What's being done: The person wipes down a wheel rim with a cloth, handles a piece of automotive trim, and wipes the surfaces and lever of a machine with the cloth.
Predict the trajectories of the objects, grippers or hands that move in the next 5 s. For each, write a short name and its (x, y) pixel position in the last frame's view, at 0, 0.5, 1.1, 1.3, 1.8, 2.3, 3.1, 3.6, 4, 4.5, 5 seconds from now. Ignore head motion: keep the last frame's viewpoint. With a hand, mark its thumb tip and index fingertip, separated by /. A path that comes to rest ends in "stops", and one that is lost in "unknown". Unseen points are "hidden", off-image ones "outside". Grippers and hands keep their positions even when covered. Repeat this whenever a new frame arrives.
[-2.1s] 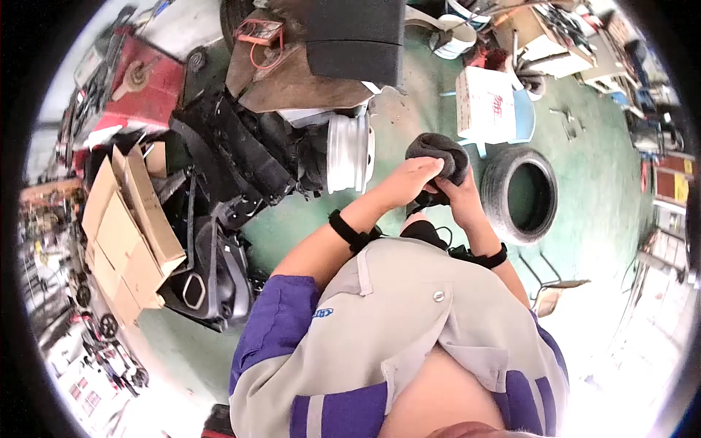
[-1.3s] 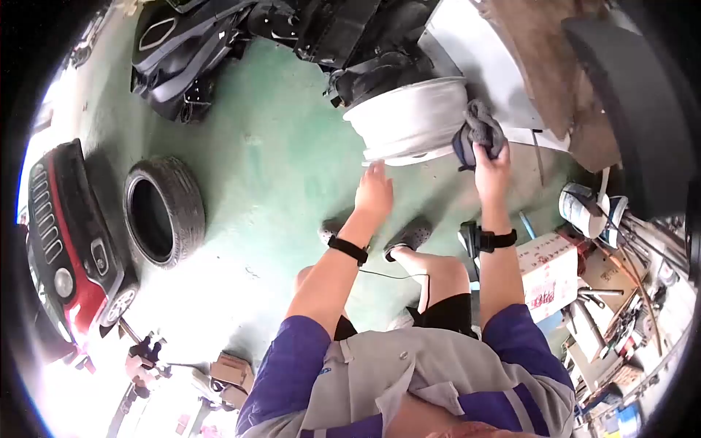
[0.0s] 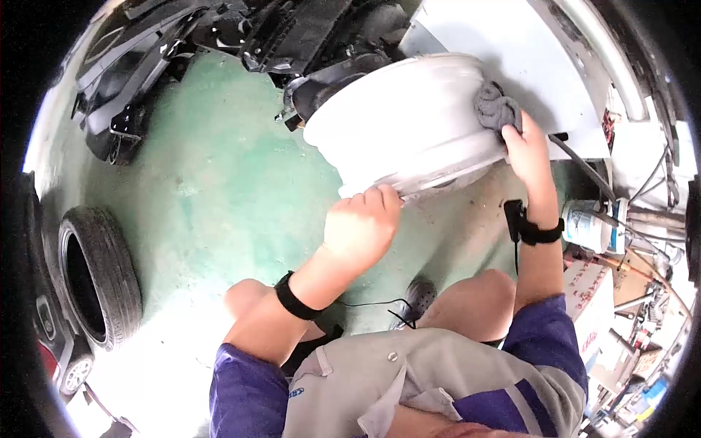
dark gray cloth: (496, 108) (404, 132) (334, 176) (355, 157) (450, 106) (363, 136) (345, 147) (411, 106) (360, 98) (348, 119) (330, 125)
silver steel wheel rim: (403, 126) (379, 130) (399, 119) (387, 114) (376, 139) (367, 157) (397, 132) (396, 147) (399, 150) (367, 158) (393, 139)
left hand: (394, 202)/(382, 203) (384, 209)/(367, 211) (373, 211)/(360, 211) (374, 212)/(355, 213) (373, 211)/(358, 213) (373, 213)/(358, 214) (357, 171)/(357, 143) (357, 165)/(382, 125) (336, 174)/(322, 137) (341, 171)/(331, 128) (338, 165)/(315, 139)
right hand: (504, 125)/(501, 112) (444, 161)/(428, 133) (358, 182)/(342, 173) (402, 168)/(371, 151) (483, 136)/(466, 105) (407, 148)/(380, 134) (361, 189)/(364, 136) (466, 101)/(445, 68) (353, 138)/(344, 119) (390, 115)/(365, 97) (339, 146)/(337, 119)

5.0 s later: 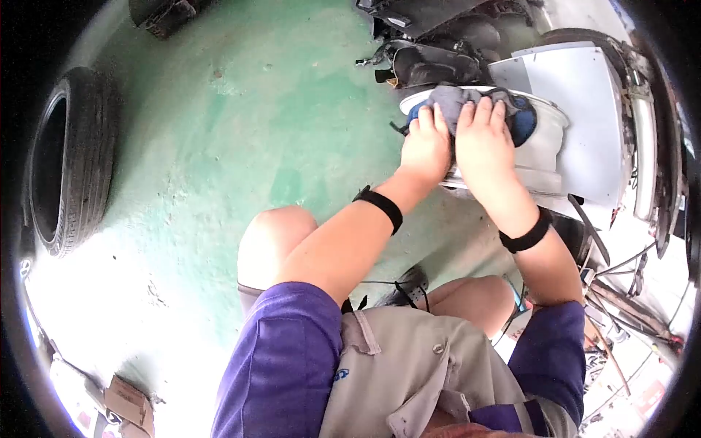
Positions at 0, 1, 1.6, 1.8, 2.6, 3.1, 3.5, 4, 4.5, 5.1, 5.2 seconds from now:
dark gray cloth: (460, 103) (478, 112) (426, 115) (419, 110) (538, 173) (483, 168) (423, 125) (477, 166) (564, 180) (571, 177) (562, 162)
silver steel wheel rim: (515, 148) (491, 155) (489, 140) (490, 142) (479, 136) (492, 132) (495, 137) (552, 164) (569, 166) (581, 188) (576, 184)
left hand: (438, 138)/(430, 105) (462, 128)/(428, 104) (407, 122)/(404, 117) (405, 124)/(412, 121) (532, 211)/(530, 197) (440, 167)/(444, 163) (393, 161)/(390, 153) (456, 172)/(447, 165) (558, 214)/(561, 196) (554, 207)/(557, 177) (543, 200)/(542, 170)
right hand: (467, 125)/(475, 104) (511, 129)/(514, 109) (421, 142)/(420, 121) (400, 137)/(405, 128) (566, 178)/(563, 152) (508, 178)/(521, 157) (414, 168)/(418, 164) (509, 172)/(507, 168) (569, 185)/(568, 177) (566, 190)/(585, 172) (553, 176)/(567, 155)

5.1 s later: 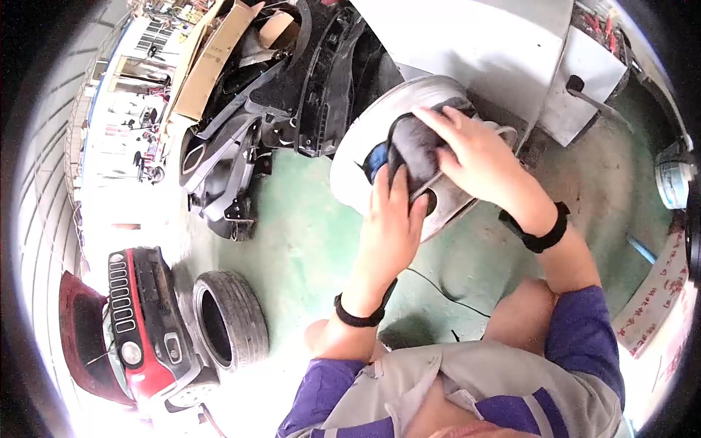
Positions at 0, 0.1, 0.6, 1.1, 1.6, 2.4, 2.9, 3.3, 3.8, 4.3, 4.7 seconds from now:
dark gray cloth: (411, 148) (389, 153) (386, 156) (386, 148) (422, 139) (315, 201) (326, 212) (379, 177) (371, 187) (333, 222) (438, 189)
silver steel wheel rim: (405, 153) (416, 149) (405, 167) (377, 173) (371, 187) (323, 225) (315, 221) (325, 220) (333, 216) (320, 216) (347, 216)
left hand: (423, 198)/(401, 170) (403, 207)/(384, 185) (395, 221)/(374, 199) (429, 199)/(421, 174) (369, 238)/(342, 219) (366, 248)/(357, 226) (352, 263)/(346, 247) (351, 265)/(340, 250) (344, 261)/(337, 255) (362, 268)/(348, 254) (342, 270)/(330, 255)
right hand: (443, 153)/(421, 117) (406, 169)/(378, 148) (416, 154)/(403, 135) (388, 177)/(380, 124) (442, 133)/(426, 107) (339, 190)/(314, 197) (355, 220)/(328, 213) (406, 175)/(378, 172) (415, 187)/(376, 181) (383, 235)/(343, 231) (454, 199)/(438, 185)

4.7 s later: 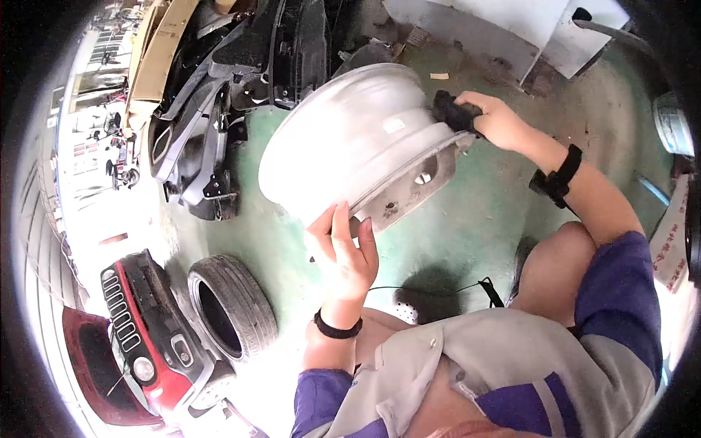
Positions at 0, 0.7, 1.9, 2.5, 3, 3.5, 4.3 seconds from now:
dark gray cloth: (456, 114) (441, 123) (261, 183) (432, 104) (396, 106) (414, 124) (385, 124)
silver steel wheel rim: (359, 148) (355, 148) (314, 191) (325, 163) (363, 152) (343, 173) (343, 181)
left hand: (361, 221)/(343, 203) (387, 201)/(371, 180) (383, 207)/(360, 190) (379, 207)/(355, 187) (357, 213)/(336, 200) (303, 240)/(291, 225) (293, 249)/(291, 228)
right hand: (477, 123)/(455, 109) (472, 130)/(442, 111) (270, 172)/(263, 168) (440, 108)/(427, 81) (407, 123)/(386, 97) (418, 129)/(403, 109) (392, 130)/(373, 106)

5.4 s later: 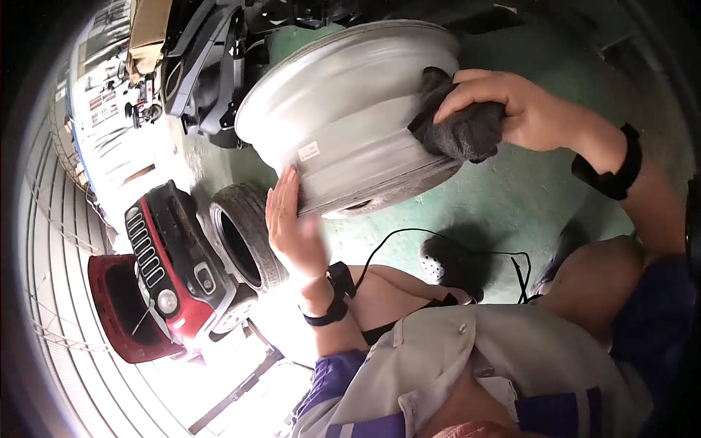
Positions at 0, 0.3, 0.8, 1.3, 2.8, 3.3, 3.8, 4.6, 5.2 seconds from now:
dark gray cloth: (458, 120) (504, 121) (489, 109) (462, 97) (443, 115) (485, 56) (485, 116) (461, 96) (445, 79)
silver steel wheel rim: (348, 120) (359, 114) (363, 116) (362, 117) (348, 108) (366, 110) (363, 107) (354, 106) (355, 117)
left hand: (306, 214)/(293, 175) (338, 212)/(326, 178) (402, 174)/(378, 141) (401, 175)/(375, 144) (408, 177)/(388, 145) (397, 180)/(388, 153) (410, 174)/(395, 148) (400, 186)/(389, 153) (422, 186)/(383, 126)
right hand: (475, 127)/(444, 119) (521, 119)/(492, 110) (498, 122)/(478, 107) (455, 86)/(457, 72) (454, 122)/(438, 101) (498, 57)/(462, 27) (495, 119)/(466, 108) (474, 101)/(445, 78) (453, 89)/(423, 39)

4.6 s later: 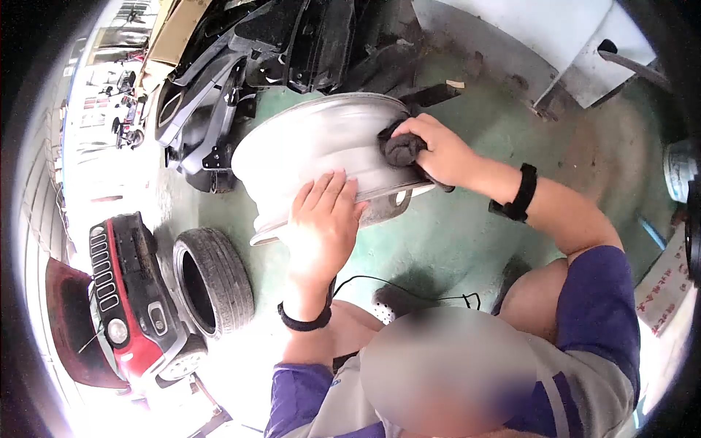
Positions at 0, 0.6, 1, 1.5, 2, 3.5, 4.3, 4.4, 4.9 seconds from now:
dark gray cloth: (405, 148) (392, 131) (335, 139) (195, 176) (133, 90) (390, 74) (417, 74) (407, 62) (355, 23)
silver steel wheel rim: (326, 159) (326, 167) (320, 186) stops
black plastic trim piece: (389, 71) (389, 71) (389, 71) (389, 71) (389, 71) (376, 102) (389, 97) (382, 88) (347, 60)
left hand: (358, 205)/(352, 177) (373, 204)/(350, 158) (359, 191)/(306, 142) (200, 213)/(198, 189) (113, 100)/(145, 95) (344, 103)/(335, 112) (343, 97)/(343, 113) (338, 88)/(344, 106) (310, 87)/(313, 93)
right hand: (415, 152)/(395, 135) (396, 137)/(382, 105) (344, 105)/(339, 119) (190, 217)/(195, 125) (143, 68)/(163, 47) (378, 59)/(394, 48) (399, 63)/(411, 58) (391, 51)/(406, 49) (347, 17)/(360, 11)

